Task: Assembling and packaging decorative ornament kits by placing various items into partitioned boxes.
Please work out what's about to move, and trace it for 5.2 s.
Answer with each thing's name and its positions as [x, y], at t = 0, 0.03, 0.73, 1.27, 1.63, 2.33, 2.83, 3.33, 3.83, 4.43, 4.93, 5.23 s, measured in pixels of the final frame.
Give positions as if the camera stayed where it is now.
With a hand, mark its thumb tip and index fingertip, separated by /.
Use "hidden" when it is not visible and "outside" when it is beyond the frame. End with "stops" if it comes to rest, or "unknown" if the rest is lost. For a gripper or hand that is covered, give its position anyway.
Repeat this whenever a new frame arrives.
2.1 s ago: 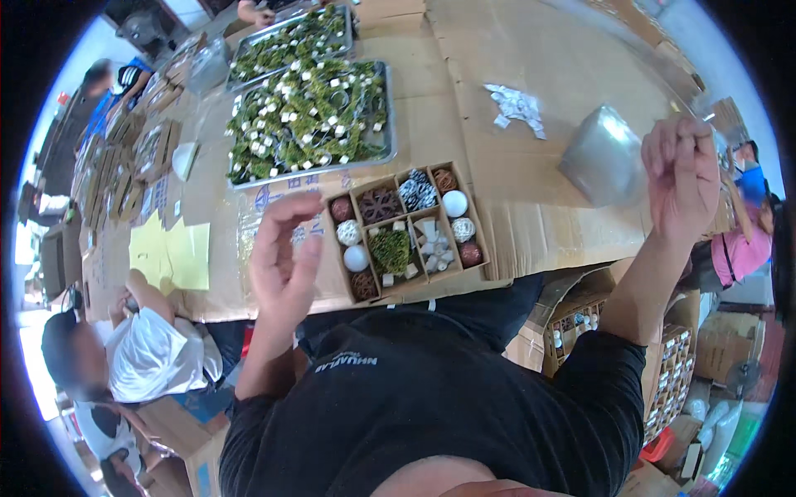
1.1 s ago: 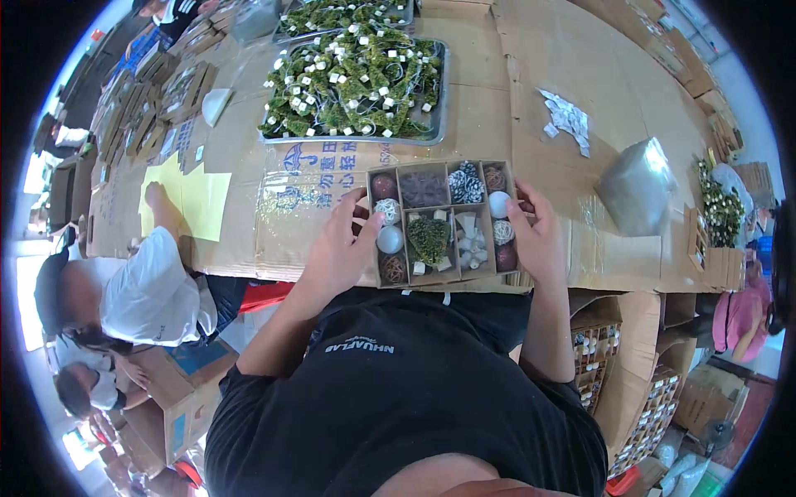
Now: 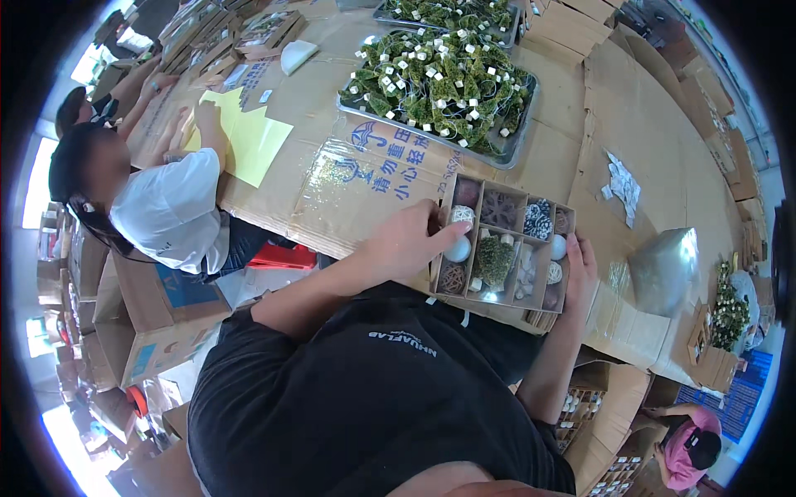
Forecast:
partitioned cardboard ornament box: [506, 245] [507, 245] [268, 100] [280, 118] stops
clear plastic lid: [506, 245] [506, 245] [268, 97] [280, 116] stops
bunch of miniature green trees: hidden hidden hidden hidden hidden [436, 100] [460, 87] [535, 178] [536, 218] [509, 216] [516, 257] [509, 256]
left hand: [462, 227]/[433, 225] [462, 227]/[433, 226] [248, 127]/[259, 130] [445, 138]/[447, 115] [437, 125]/[436, 118] [453, 67]/[457, 73] [476, 42]/[473, 46] [532, 126]/[532, 123] [523, 229]/[523, 212] [504, 225]/[517, 182] [488, 298]/[518, 258] [468, 301]/[492, 278]
right hand: [574, 237]/[568, 226] [574, 237]/[568, 228] [556, 246]/[560, 233] [580, 250]/[573, 242] [578, 267]/[573, 258] [581, 265]/[578, 257] [581, 266]/[578, 259] [554, 156]/[562, 144] [550, 181]/[553, 183] [517, 245]/[525, 232] [512, 236]/[508, 234] [486, 245]/[488, 240]

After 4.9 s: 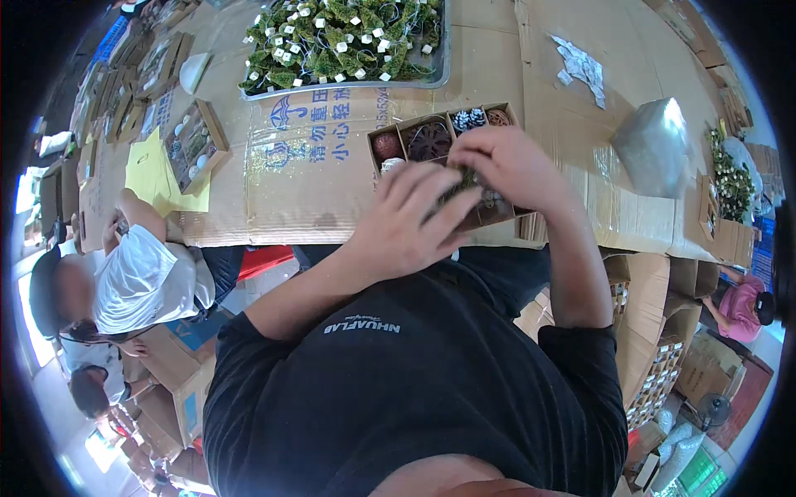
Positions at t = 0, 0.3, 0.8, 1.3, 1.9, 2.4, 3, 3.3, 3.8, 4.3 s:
bunch of miniature green trees: [460, 186] [451, 189] [436, 194] stops
small white sachet: hidden hidden hidden hidden hidden [594, 73] [466, 193] hidden hidden hidden
left hand: [457, 234]/[471, 182] [442, 241]/[457, 208] [404, 238]/[417, 204] [407, 215]/[418, 178] [440, 231]/[448, 192] [442, 230]/[448, 190] [441, 233]/[451, 183] [439, 236]/[452, 186] [339, 62]/[324, 58] [312, 45]/[298, 54]
right hand: [461, 157]/[457, 155] [438, 175]/[439, 168] [554, 77]/[569, 79] [564, 85]/[575, 87] [573, 88]/[578, 94] [591, 79]/[592, 86] [467, 207]/[480, 204] [467, 209]/[470, 200] [503, 201]/[506, 195] [510, 213]/[512, 207]

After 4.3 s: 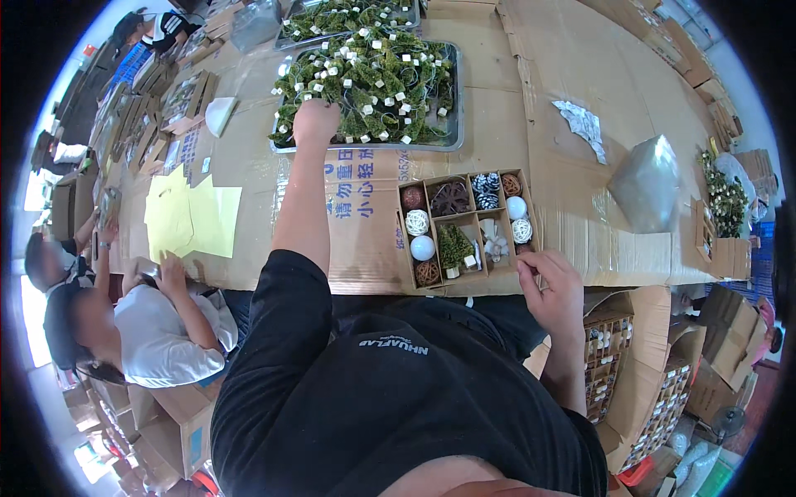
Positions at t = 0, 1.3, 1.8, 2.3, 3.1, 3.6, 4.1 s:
bunch of miniature green trees: hidden [317, 44] [383, 58] [410, 56] [551, 99] [401, 77] [361, 148]
left hand: [339, 103]/[326, 111] outside [380, 2]/[380, 13] [372, 9]/[366, 13] [455, 0]/[460, 16] [273, 18]/[283, 23] [344, 107]/[343, 107]
right hand: [523, 267]/[524, 262] [512, 269]/[517, 262] [509, 272]/[514, 266] [508, 276]/[511, 271] [521, 185]/[550, 156] [496, 147]/[470, 147] [415, 105]/[430, 65]

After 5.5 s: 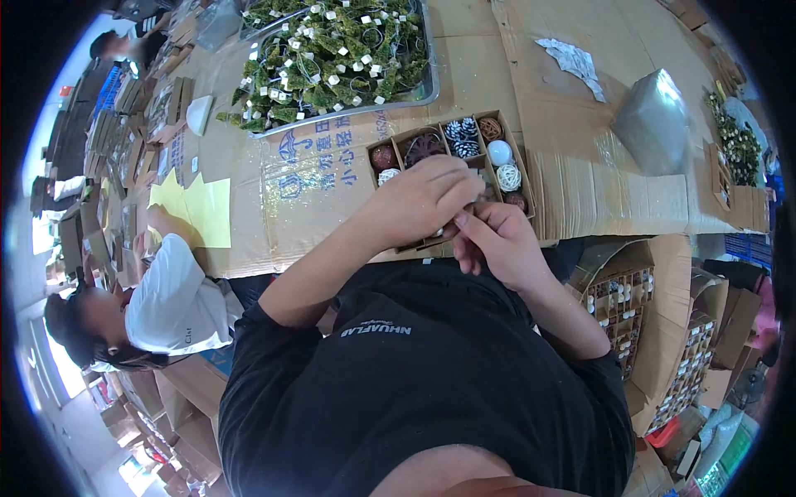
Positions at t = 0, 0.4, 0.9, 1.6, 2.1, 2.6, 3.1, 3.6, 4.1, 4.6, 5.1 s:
partitioned cardboard ornament box: [448, 176] [448, 176] [448, 176] [448, 176] [448, 176] [448, 176] [448, 176] [448, 176] [448, 176] [443, 184] [413, 189]
clear plastic lid: hidden hidden hidden hidden hidden [653, 121] [652, 123] [501, 175] [437, 185] [436, 184] [402, 191]
bunch of miniature green trees: [452, 198] [434, 216] [445, 197] [435, 193] [440, 203] [440, 203] [440, 203] [440, 203] [440, 203] [436, 202] [409, 206]
left hand: [456, 206]/[473, 185] [432, 238]/[460, 183] [435, 250]/[441, 184] [432, 263]/[454, 201] [435, 252]/[442, 197] [412, 226]/[408, 181] [406, 222]/[404, 183] [433, 213]/[396, 138] [405, 206]/[358, 162] [397, 202]/[381, 192] [360, 188]/[368, 170]
right hand: [459, 213]/[451, 235] [451, 216]/[445, 235] [457, 221]/[450, 240] [506, 187]/[509, 189] [650, 116]/[651, 123] [661, 124]/[653, 127] [688, 124]/[684, 124] [596, 143]/[579, 142] [506, 144]/[515, 134] [500, 162]/[516, 157] [514, 150]/[505, 148]

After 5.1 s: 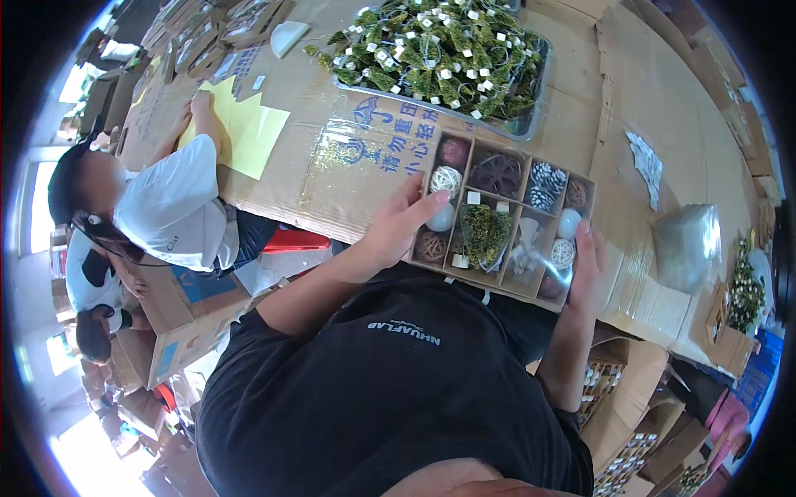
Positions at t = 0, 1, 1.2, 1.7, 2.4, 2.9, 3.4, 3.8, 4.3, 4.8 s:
partitioned cardboard ornament box: [501, 220] [275, 96] [268, 97] stops
clear plastic lid: [501, 220] [276, 95] [267, 95] stops
bunch of miniature green trees: hidden hidden hidden hidden [528, 91] [537, 207] [516, 222] [514, 235] [523, 234] [520, 251]
left hand: [442, 190]/[450, 175] [275, 122]/[287, 127] [347, 154]/[347, 159] [410, 221]/[406, 218] [412, 214]/[410, 213] [545, 239]/[555, 191] [535, 206]/[533, 210] [519, 217]/[531, 221] [518, 242]/[536, 211] [506, 265]/[531, 223]
right hand: [582, 223]/[572, 216] [609, 262]/[602, 251] [617, 256]/[611, 248] [508, 98]/[518, 94] [555, 39]/[547, 49] [586, 144]/[569, 149] [506, 268]/[533, 235] [517, 274]/[526, 248] [521, 257]/[538, 236] [526, 236]/[522, 227]

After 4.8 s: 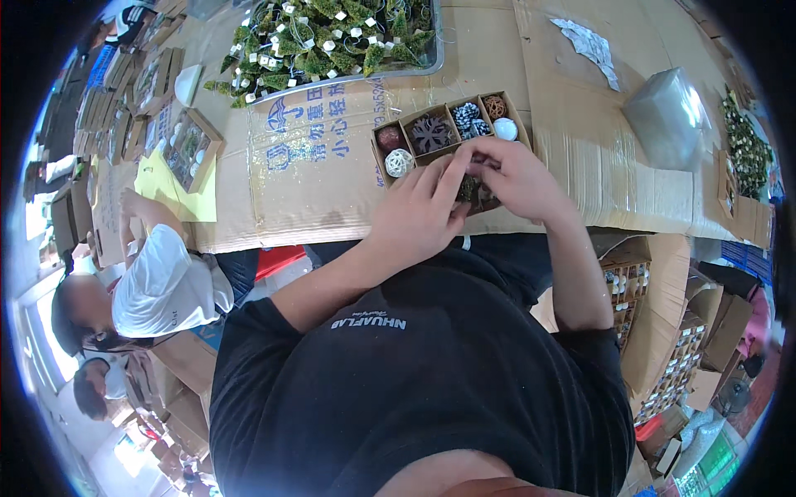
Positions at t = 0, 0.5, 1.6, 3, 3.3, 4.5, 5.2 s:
bunch of miniature green trees: [470, 186] [436, 174] [439, 182] stops
bunch of miniature green trees: hidden hidden hidden hidden hidden [296, 17] [377, 84]
left hand: [460, 207]/[464, 154] [448, 235]/[457, 185] [438, 228]/[457, 182] [306, 53]/[285, 46] [319, 39]/[291, 35] outside [234, 31]/[240, 44]
right hand: [471, 168]/[463, 159] [445, 166]/[443, 165] [559, 49]/[561, 53] [498, 180]/[503, 180] [503, 189]/[507, 189] [486, 179]/[488, 175] [430, 82]/[418, 87]

